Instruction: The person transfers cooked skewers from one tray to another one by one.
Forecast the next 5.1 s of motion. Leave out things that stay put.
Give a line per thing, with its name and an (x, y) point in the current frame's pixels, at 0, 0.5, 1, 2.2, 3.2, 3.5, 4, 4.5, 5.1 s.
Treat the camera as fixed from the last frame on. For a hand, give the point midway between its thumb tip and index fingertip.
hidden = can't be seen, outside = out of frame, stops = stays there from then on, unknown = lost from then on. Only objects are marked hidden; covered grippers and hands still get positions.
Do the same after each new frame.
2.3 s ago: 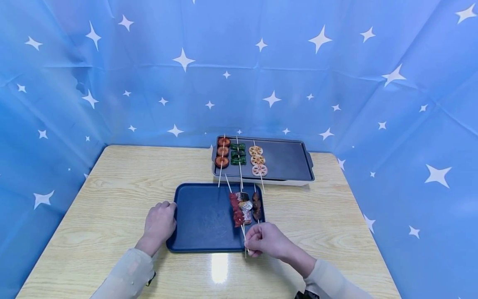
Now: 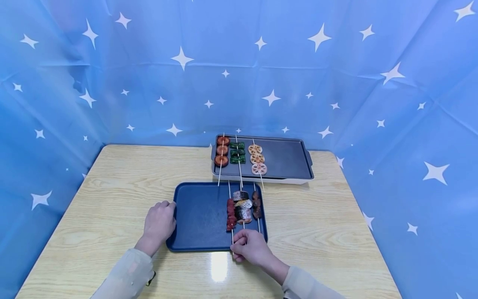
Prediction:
right hand: (238, 246) (237, 246) (239, 246) (270, 205) (272, 187) (270, 187) stops

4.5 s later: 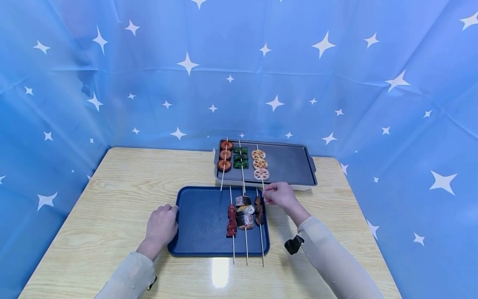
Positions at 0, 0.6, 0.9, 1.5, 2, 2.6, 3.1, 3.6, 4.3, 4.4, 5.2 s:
lotus root skewer: (260, 164) (260, 165) (260, 164) (262, 161) (262, 160) (259, 162) (255, 170) (245, 179) (221, 190) (218, 192) (209, 209)
right hand: (270, 192) (269, 193) (270, 192) (271, 190) (270, 191) (268, 197) (266, 207) (260, 219) (240, 233) (237, 235) (228, 250)

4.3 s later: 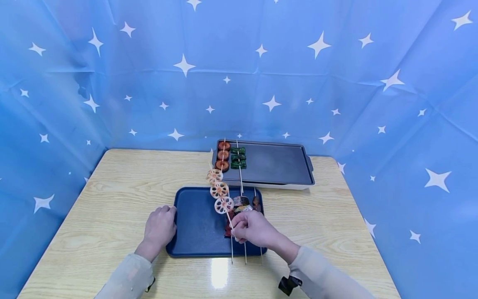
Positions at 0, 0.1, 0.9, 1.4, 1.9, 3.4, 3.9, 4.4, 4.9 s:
lotus root skewer: (219, 190) (215, 193) (207, 209) (216, 209) (219, 208) (217, 213) stops
right hand: (238, 233) (235, 235) (226, 250) (231, 250) (228, 248) (222, 252) (223, 252) (227, 246) (242, 221)

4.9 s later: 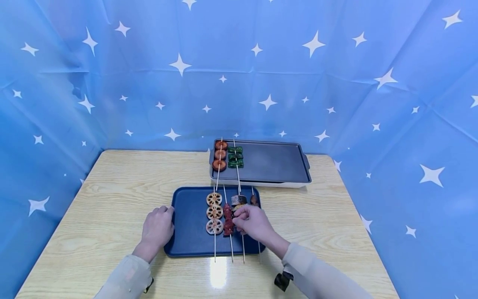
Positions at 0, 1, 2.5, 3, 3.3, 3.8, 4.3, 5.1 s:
right hand: (240, 219) (251, 190) (244, 186) (243, 186) (244, 186) (245, 186) (246, 188) (240, 200)

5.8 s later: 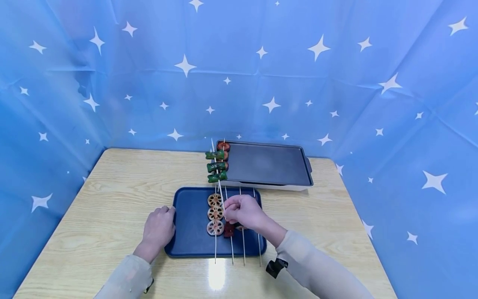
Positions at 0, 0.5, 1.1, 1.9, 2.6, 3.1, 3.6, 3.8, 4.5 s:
green pepper skewer: (217, 167) (202, 177) (197, 193) (200, 204) (198, 207) (198, 209) (197, 209) (202, 211) (202, 211)
right hand: (230, 211) (222, 225) (212, 241) (207, 248) (200, 250) (201, 253) (201, 253) (201, 252) (222, 230)

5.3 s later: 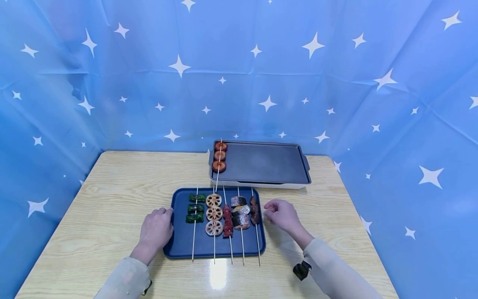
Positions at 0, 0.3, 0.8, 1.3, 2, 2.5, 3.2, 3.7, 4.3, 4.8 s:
brown mushroom skewer: (220, 156) (220, 156) (220, 156) (220, 156) (220, 156) (220, 156) (220, 157) (219, 155) (205, 158) (187, 169)
left hand: (176, 216) (176, 213) (194, 199) (216, 186) (225, 182) (225, 182) (222, 183) (220, 184) (206, 192) (187, 206)
right hand: (271, 212) (274, 223) (270, 228) (270, 229) (269, 227) stops

